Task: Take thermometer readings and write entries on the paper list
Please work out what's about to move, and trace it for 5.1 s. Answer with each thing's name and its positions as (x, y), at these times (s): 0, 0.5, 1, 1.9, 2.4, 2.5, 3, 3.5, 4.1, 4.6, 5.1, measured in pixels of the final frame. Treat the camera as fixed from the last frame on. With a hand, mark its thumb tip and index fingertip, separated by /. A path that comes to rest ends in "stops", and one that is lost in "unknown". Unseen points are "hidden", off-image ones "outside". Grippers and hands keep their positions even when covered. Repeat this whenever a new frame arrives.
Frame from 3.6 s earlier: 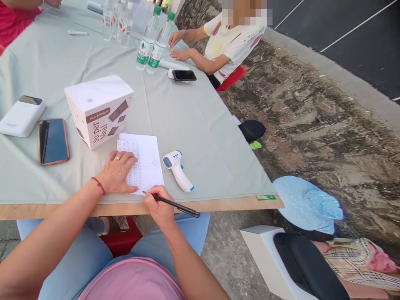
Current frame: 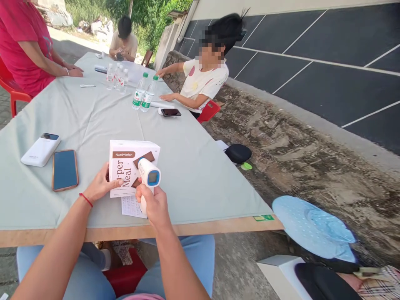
white and brown Super Meal box: (132, 167) (132, 168) (132, 168) (132, 166) (131, 165) (131, 164) (112, 147) (100, 138) (104, 141) stops
white and blue infrared thermometer: hidden (149, 180) (148, 180) (171, 202) (178, 203) (175, 196) (182, 199) stops
black pen: hidden hidden hidden (152, 201) (152, 201) (152, 201) (152, 201) (155, 196) (172, 227) (182, 234) (172, 237)
left hand: (124, 180)/(120, 164) (124, 181)/(120, 165) (124, 181)/(120, 164) (122, 179)/(117, 168) (122, 177)/(116, 167) (122, 176)/(116, 167) (114, 168)/(101, 157) (103, 166)/(80, 149) (139, 212)/(141, 196) (142, 215)/(142, 197) (143, 215)/(142, 197)

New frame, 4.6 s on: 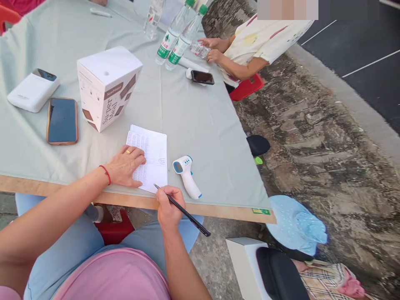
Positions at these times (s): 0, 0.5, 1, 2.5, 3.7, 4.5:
black pen: (182, 210) (171, 210) (168, 209) (172, 210) stops
right hand: (160, 191)/(161, 192) (149, 192)/(147, 194) (148, 191)/(146, 193) (151, 192)/(149, 194) (152, 191)/(150, 194) (161, 186)/(160, 182)

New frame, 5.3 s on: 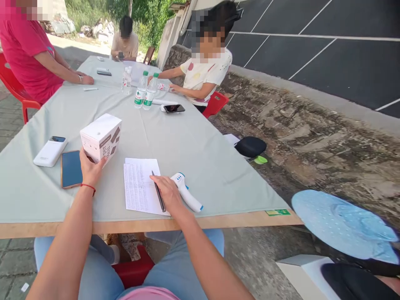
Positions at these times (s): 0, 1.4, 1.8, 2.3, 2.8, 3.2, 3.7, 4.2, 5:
white and brown Super Meal box: (101, 138) (132, 165) (133, 166) (133, 166) (133, 165) (130, 164) (133, 165) (98, 144) (102, 144)
white and blue infrared thermometer: (186, 193) (148, 176) (149, 177) (149, 176) (168, 183) (191, 186) (180, 183) (189, 185) (189, 185)
black pen: (158, 192) hidden hidden hidden (155, 194) (155, 194) (155, 194) (154, 185) (175, 178)
left hand: (105, 157)/(88, 145) (124, 175)/(118, 161) (125, 174)/(119, 161) (125, 176)/(119, 161) (125, 174)/(119, 160) (124, 175)/(120, 162) (125, 175)/(122, 162) (106, 159)/(91, 153) (146, 193)/(144, 178)
right hand: (158, 185)/(148, 177) (140, 181)/(138, 180) (139, 181)/(138, 180) (140, 181)/(137, 179) (157, 188)/(155, 183) (180, 190)/(177, 191) (175, 189)/(179, 182) (157, 187)/(149, 178) (164, 171)/(162, 168)

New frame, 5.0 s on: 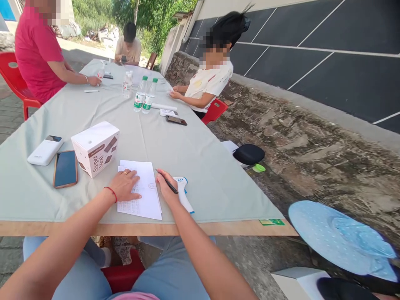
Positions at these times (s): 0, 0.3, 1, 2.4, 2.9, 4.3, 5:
black pen: (168, 182) (167, 167) (157, 163) (157, 164) (157, 167) stops
left hand: (140, 197)/(138, 181) (140, 187)/(137, 180) (140, 186)/(140, 182) (132, 171)/(137, 170) (140, 173)/(140, 175) (137, 181)/(138, 185) (137, 181)/(138, 185)
right hand: (159, 175)/(157, 172) (154, 165)/(153, 163) (146, 168)/(147, 170) stops

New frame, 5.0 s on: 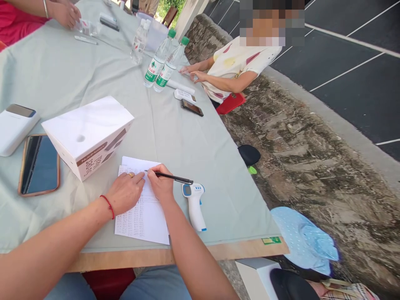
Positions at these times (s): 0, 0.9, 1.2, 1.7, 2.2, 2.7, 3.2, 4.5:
white and brown Super Meal box: (89, 137) (89, 137) (89, 137) (89, 137) (89, 137) (89, 137) (89, 137) (124, 154)
white and blue infrared thermometer: (194, 204) (194, 204) (194, 204) (194, 204) (194, 204) (194, 204) (194, 204) (194, 190)
black pen: (169, 177) (170, 177) (170, 177) (171, 177) (174, 178) (172, 176) (178, 176) (152, 201)
left hand: (138, 185)/(138, 189) (138, 186)/(137, 190) (138, 186)/(137, 190) (138, 187)/(138, 189) (138, 186)/(138, 189) (138, 186)/(137, 189) (129, 166)/(129, 154) (119, 172)/(113, 153)
right hand: (150, 171)/(151, 175) (151, 172)/(151, 175) (151, 172)/(152, 175) (152, 171)/(152, 175) (153, 171)/(153, 175) (152, 171)/(153, 175) (156, 165)/(155, 167) (180, 189)/(187, 188)

